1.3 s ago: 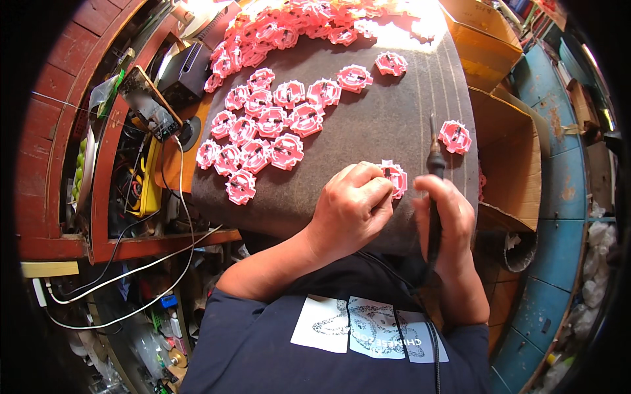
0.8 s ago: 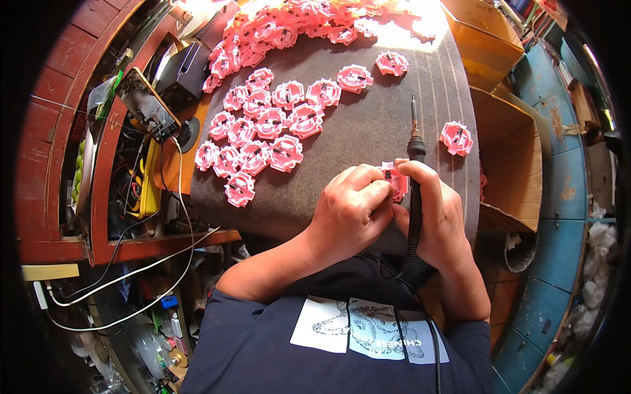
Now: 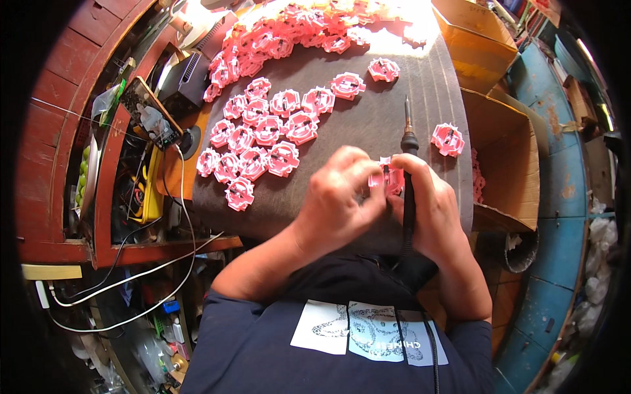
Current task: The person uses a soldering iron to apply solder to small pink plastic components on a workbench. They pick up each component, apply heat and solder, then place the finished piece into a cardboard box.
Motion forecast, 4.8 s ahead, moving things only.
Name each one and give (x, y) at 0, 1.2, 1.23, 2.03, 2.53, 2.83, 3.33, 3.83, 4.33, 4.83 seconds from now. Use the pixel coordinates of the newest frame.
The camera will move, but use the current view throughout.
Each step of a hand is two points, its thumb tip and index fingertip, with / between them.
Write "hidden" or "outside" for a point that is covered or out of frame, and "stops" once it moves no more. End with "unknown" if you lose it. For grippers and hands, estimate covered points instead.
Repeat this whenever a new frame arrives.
black soldering iron: (409, 156) (431, 168) (430, 168) (433, 173) (410, 174) (410, 180) (417, 174) (415, 197) (430, 204) (427, 244)
pink plastic component: (387, 177) (434, 137) stops
pink plastic component: (384, 70) (389, 144) (389, 134) (384, 63) stops
pink plastic component: (347, 86) (347, 86) (347, 86) (381, 158) (374, 178) (371, 181) (372, 184) (371, 185) (377, 187) (381, 186)
left hand: (377, 184)/(379, 172) (383, 162)/(386, 152) (386, 151)/(390, 142) (367, 178)/(371, 158) (371, 208)/(390, 182) (376, 211)/(391, 186) (382, 210)/(390, 195) (380, 210)/(389, 198) (380, 207)/(384, 197) (379, 207)/(382, 197)
right hand: (395, 193)/(396, 160) (397, 203)/(411, 174) (398, 202)/(413, 173) (396, 208)/(414, 182) (387, 208)/(390, 184) (394, 207)/(392, 189) (395, 205)/(399, 183) (392, 218)/(395, 205) (399, 240)/(414, 207) (423, 263)/(427, 246)

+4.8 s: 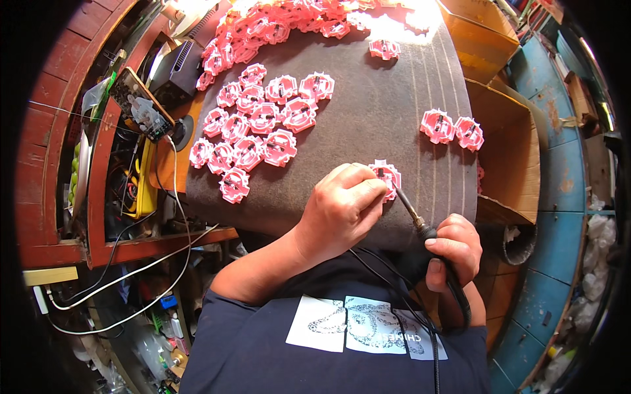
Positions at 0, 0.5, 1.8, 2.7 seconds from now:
black soldering iron: (430, 238) (428, 242) (409, 158) (420, 161)
right hand: (426, 257)/(430, 241) (423, 256)/(424, 243) (388, 203)/(392, 165) (389, 195)/(400, 167)

